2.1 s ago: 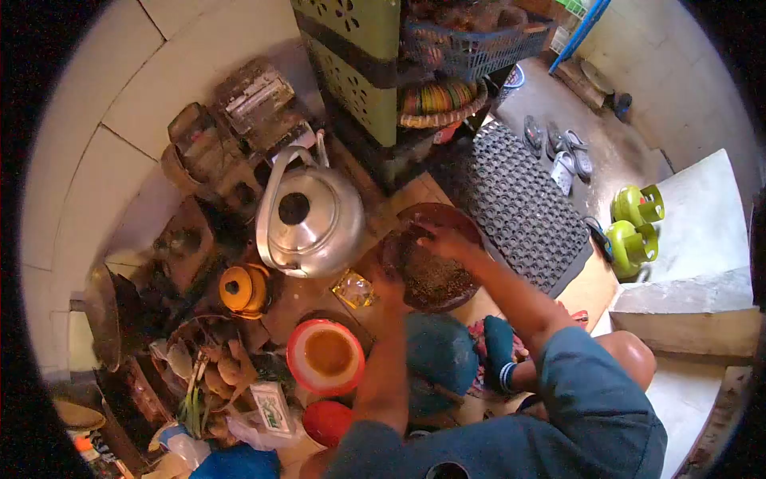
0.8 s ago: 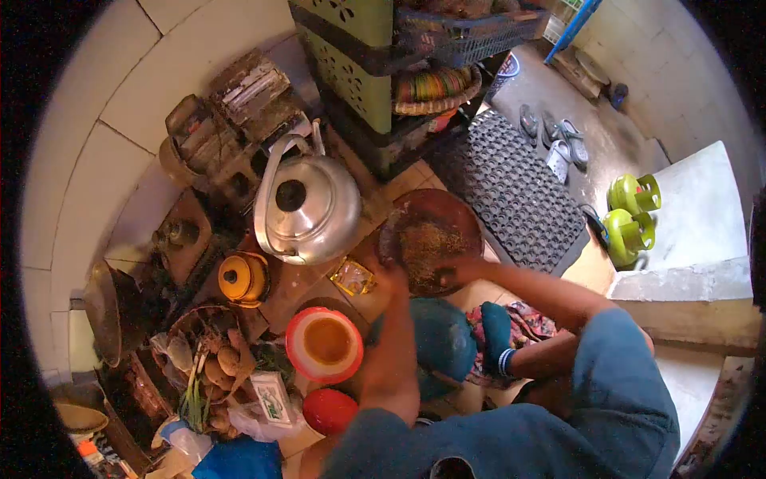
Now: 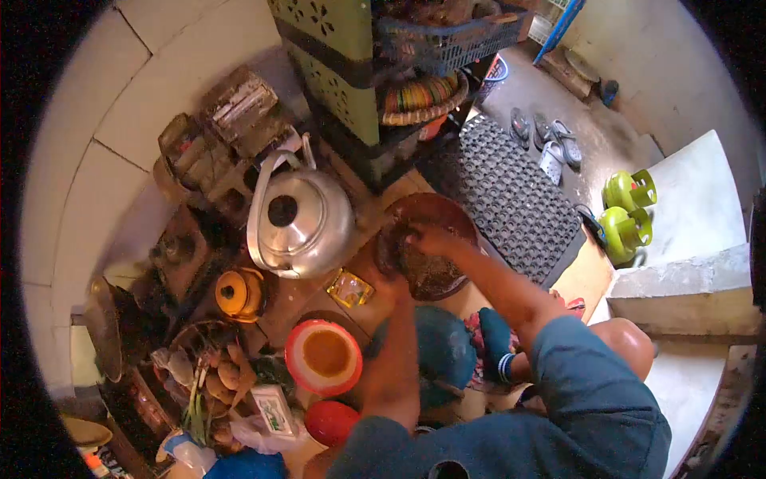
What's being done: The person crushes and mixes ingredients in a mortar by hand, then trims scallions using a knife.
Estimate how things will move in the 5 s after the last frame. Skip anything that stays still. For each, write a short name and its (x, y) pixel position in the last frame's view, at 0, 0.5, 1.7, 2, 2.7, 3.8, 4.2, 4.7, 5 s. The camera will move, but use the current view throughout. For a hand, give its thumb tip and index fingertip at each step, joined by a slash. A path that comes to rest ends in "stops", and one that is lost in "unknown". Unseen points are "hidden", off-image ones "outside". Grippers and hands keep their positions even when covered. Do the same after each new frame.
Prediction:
dark stone pestle: (407, 236) (454, 256) (418, 257) (413, 243) (427, 280) (408, 230) (425, 239) (429, 285) (423, 232)
left hand: (391, 264)/(374, 254) (387, 262)/(370, 248) (394, 267)/(377, 254) (402, 290)/(386, 285) (382, 275)/(371, 268) (383, 274)/(367, 267) (381, 270)/(366, 260) (385, 268)/(370, 261) (383, 271)/(371, 263)
right hand: (410, 243)/(405, 226) (451, 264)/(444, 247) (418, 258)/(409, 243) (415, 252)/(407, 240) (419, 284)/(414, 262) (407, 241)/(401, 227) (430, 260)/(421, 239) (429, 285)/(422, 267) (423, 241)/(419, 223)

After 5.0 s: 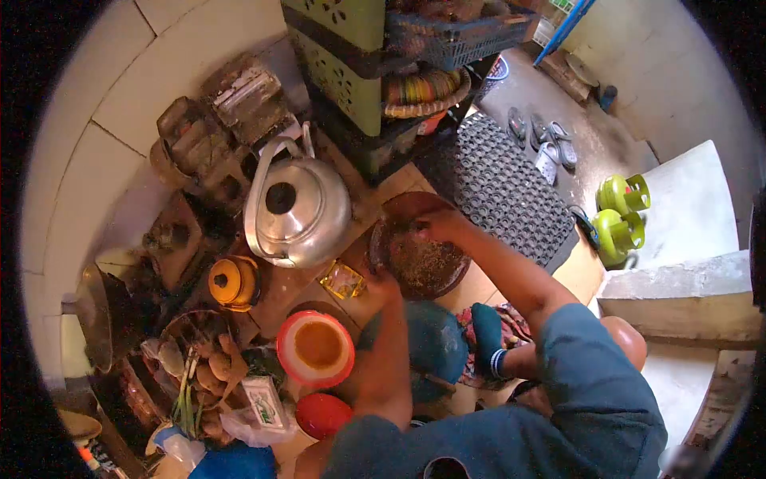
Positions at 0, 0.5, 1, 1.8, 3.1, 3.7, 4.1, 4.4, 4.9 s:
dark stone pestle: (419, 225) (451, 259) (399, 279) (399, 239) (420, 253) hidden hidden hidden (429, 252)
left hand: (377, 263)/(366, 255) (382, 261)/(370, 253) (386, 288)/(378, 281) (373, 261)/(366, 256) (375, 260)/(365, 252) (325, 323)/(315, 310) outside outside outside
right hand: (418, 234)/(415, 216) (437, 266)/(428, 247) (397, 275)/(394, 251) (398, 239)/(397, 216) (414, 265)/(410, 240) (417, 277)/(409, 258) (433, 278)/(435, 257) (412, 313)/(418, 296) (379, 375)/(380, 368)

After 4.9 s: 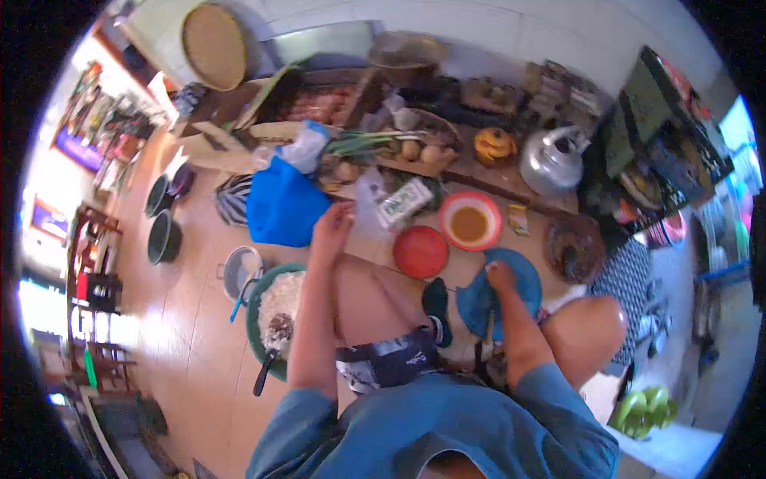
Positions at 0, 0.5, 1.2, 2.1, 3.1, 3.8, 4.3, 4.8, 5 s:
dark stone pestle: (570, 256) (570, 256) (570, 256) (570, 256) (570, 256) (566, 252) (571, 252) (573, 249) (571, 237)
small red plastic bowl: (420, 251) (421, 252) (419, 247) (532, 278) (518, 270) (531, 267) stops
left hand: (351, 217)/(351, 205) (366, 205)/(366, 193) (404, 191)/(404, 181) (449, 266)/(444, 230) (430, 256)/(404, 222) (454, 244)/(433, 218) (458, 231)/(437, 205) (465, 213)/(444, 192) (467, 207)/(444, 188)
right hand: (488, 268)/(491, 267) (445, 263)/(446, 265) (438, 261)/(440, 252) (530, 289)/(530, 290) (516, 259)/(515, 265) (569, 238)/(569, 240) (570, 255)/(583, 247) (574, 241)/(577, 238) (574, 235)/(580, 229)

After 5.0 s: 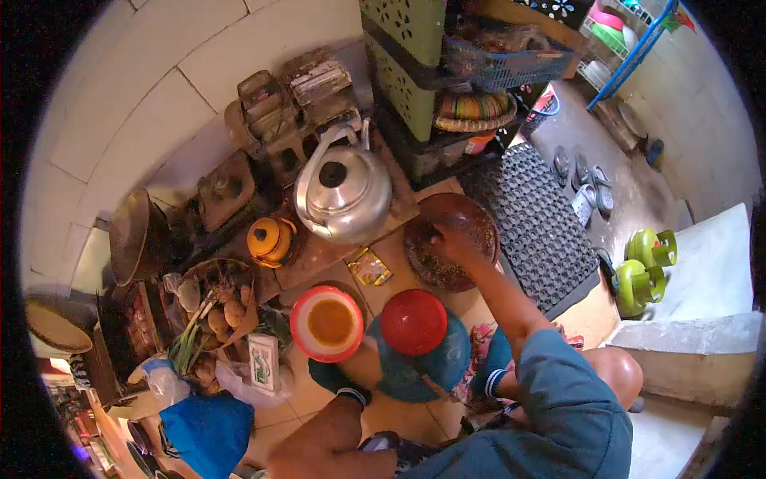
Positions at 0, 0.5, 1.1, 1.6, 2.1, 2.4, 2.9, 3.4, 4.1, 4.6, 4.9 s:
dark stone pestle: (437, 236) (449, 261) (446, 240) (456, 237) (453, 247) (454, 256) (446, 258) (450, 241) (441, 244) (461, 261) (455, 244)
left hand: outside/(245, 472) outside/(242, 471) outside/(244, 477) outside/(229, 478) (403, 269)/(395, 261) (417, 246)/(409, 238) (411, 237)/(401, 226) (417, 240)/(404, 228) (418, 236)/(404, 223) (420, 248)/(409, 233) (422, 246)/(413, 227)
right hand: (437, 238)/(439, 223) (443, 265)/(448, 245) (445, 242)/(447, 225) (458, 240)/(459, 232) (455, 246)/(452, 237) (452, 255)/(457, 239) (438, 262)/(444, 243) (449, 241)/(449, 229) (435, 243)/(439, 225) (457, 269)/(457, 251) (453, 247)/(454, 225)

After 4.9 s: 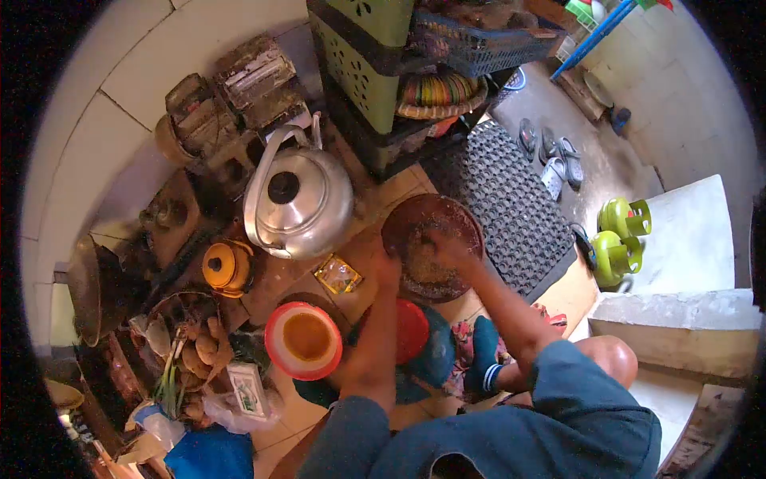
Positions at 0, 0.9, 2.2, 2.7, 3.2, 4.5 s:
dark stone pestle: (427, 239) (445, 262) (430, 253) (438, 228) (436, 226) (425, 229)
right hand: (426, 245)/(425, 220) (434, 253)/(432, 239) (428, 272)/(431, 253) (441, 245)/(438, 237) (430, 232)/(426, 223) (423, 238)/(420, 221)

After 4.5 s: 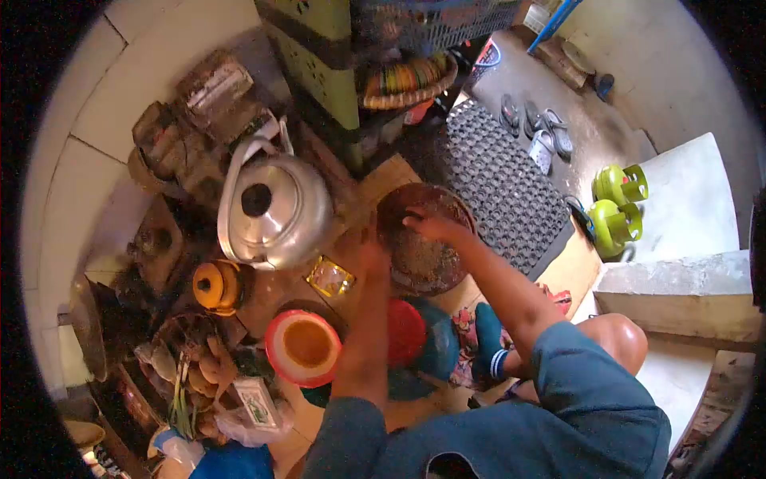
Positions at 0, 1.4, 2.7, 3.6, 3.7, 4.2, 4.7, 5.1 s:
brown clay mortar: (426, 238) (426, 235) (557, 469) (396, 435) (425, 447) (544, 442) (575, 386) (527, 380)
dark stone pestle: (410, 220) (419, 247) (600, 478) (450, 449) (477, 468) (566, 425) (572, 392) (541, 389)
left hand: (381, 238)/(373, 214) (383, 240)/(373, 217) (496, 465)/(464, 446) (388, 464)/(351, 441) (410, 471)/(373, 450) outside/(453, 454) (435, 389)/(428, 376) (427, 382)/(421, 360)
right hand: (410, 230)/(405, 213) (412, 264)/(409, 241) outside/(606, 461) (456, 456)/(452, 437) (496, 464)/(511, 460) (605, 417)/(580, 412) (600, 396)/(567, 390) (578, 392)/(549, 387)

